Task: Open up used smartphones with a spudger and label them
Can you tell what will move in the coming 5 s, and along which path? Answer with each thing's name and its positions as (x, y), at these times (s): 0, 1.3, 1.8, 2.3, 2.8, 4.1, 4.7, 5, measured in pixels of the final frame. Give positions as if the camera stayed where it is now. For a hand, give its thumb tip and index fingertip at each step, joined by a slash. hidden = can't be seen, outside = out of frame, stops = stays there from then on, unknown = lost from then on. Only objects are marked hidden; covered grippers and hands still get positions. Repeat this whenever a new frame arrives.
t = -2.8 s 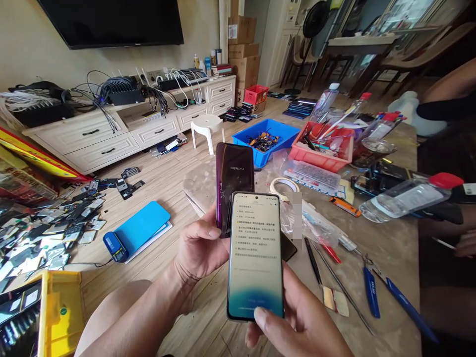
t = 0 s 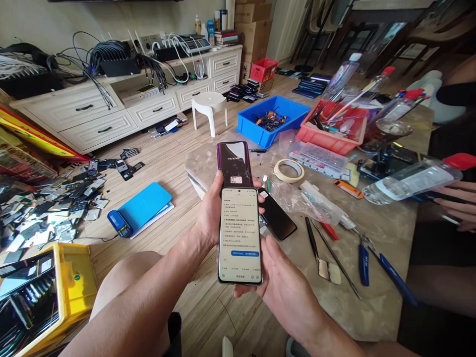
purple OPPO phone: (234, 170) (234, 168) (234, 165) (239, 175) (243, 177) (248, 181) stops
smartphone with lit screen: (239, 235) (239, 236) (243, 235) (281, 213) (290, 208) (299, 207) stops
left hand: (222, 171)/(263, 182) (220, 168)/(262, 183) (218, 166)/(261, 179) (234, 173)/(246, 175) (253, 189)/(254, 183) (258, 192)/(258, 185) stops
right hand: (266, 232)/(236, 225) (264, 235)/(235, 232) (264, 230)/(236, 227) (307, 214)/(276, 208) (321, 211)/(284, 203) (332, 212)/(293, 202) stops

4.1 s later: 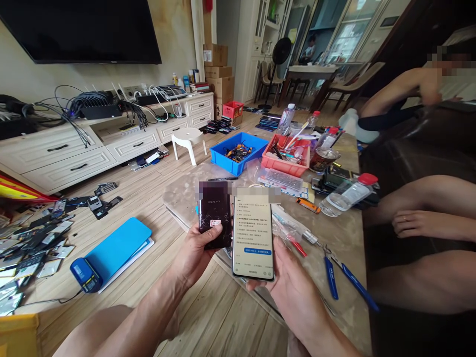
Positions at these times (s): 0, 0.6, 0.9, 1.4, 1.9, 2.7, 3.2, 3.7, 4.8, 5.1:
right hand: (274, 237)/(250, 230) (274, 237)/(250, 231) (274, 238)/(252, 230) (275, 238)/(250, 231) (276, 235)/(251, 230) (263, 243)/(249, 231) (258, 249)/(247, 237) stops

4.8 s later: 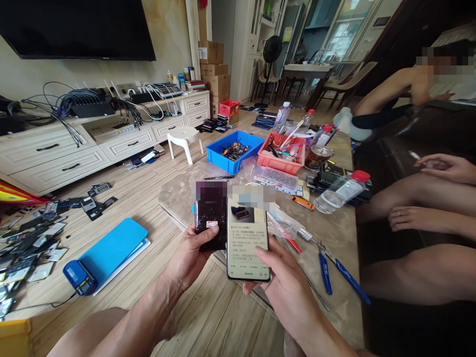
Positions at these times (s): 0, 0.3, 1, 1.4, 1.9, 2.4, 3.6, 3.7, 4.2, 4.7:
smartphone with lit screen: (248, 235) (248, 235) (248, 235) (247, 236) (247, 235) (247, 236) (247, 236) (246, 236) (248, 236) (273, 233)
left hand: (221, 225)/(220, 219) (220, 226)/(221, 219) (220, 226)/(221, 219) (221, 225)/(220, 218) (219, 225)/(219, 219) (219, 225)/(218, 220) (213, 227)/(213, 217) (213, 228)/(213, 217) (207, 220)/(201, 206) (203, 226)/(203, 213)
right hand: (254, 245)/(241, 233) (254, 246)/(241, 234) (254, 249)/(240, 234) (254, 246)/(240, 233) (253, 246)/(240, 233) (252, 252)/(239, 233) (251, 250)/(239, 236) (251, 251)/(239, 236) (254, 253)/(241, 236) (278, 251)/(267, 231)

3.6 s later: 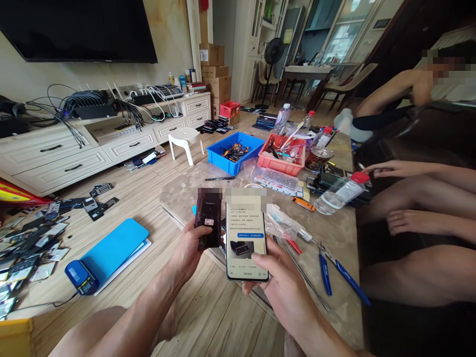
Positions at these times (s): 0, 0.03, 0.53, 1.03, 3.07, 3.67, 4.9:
smartphone with lit screen: (247, 236) (246, 236) (248, 236) (272, 233) (281, 238) (263, 235) (228, 258)
black phone with white sticker: hidden hidden hidden (238, 233) (245, 221) (235, 224) (213, 209)
left hand: (214, 228)/(214, 218) (213, 228)/(213, 218) (208, 220)/(202, 206) (203, 227)/(204, 214) (254, 251)/(256, 240) (238, 238)/(232, 224) (223, 226)/(218, 221)
right hand: (251, 250)/(239, 236) (251, 250)/(239, 236) (253, 253)/(241, 236) (277, 251)/(266, 231) (300, 279)/(279, 237) (278, 271)/(260, 234) (219, 265)/(222, 256)

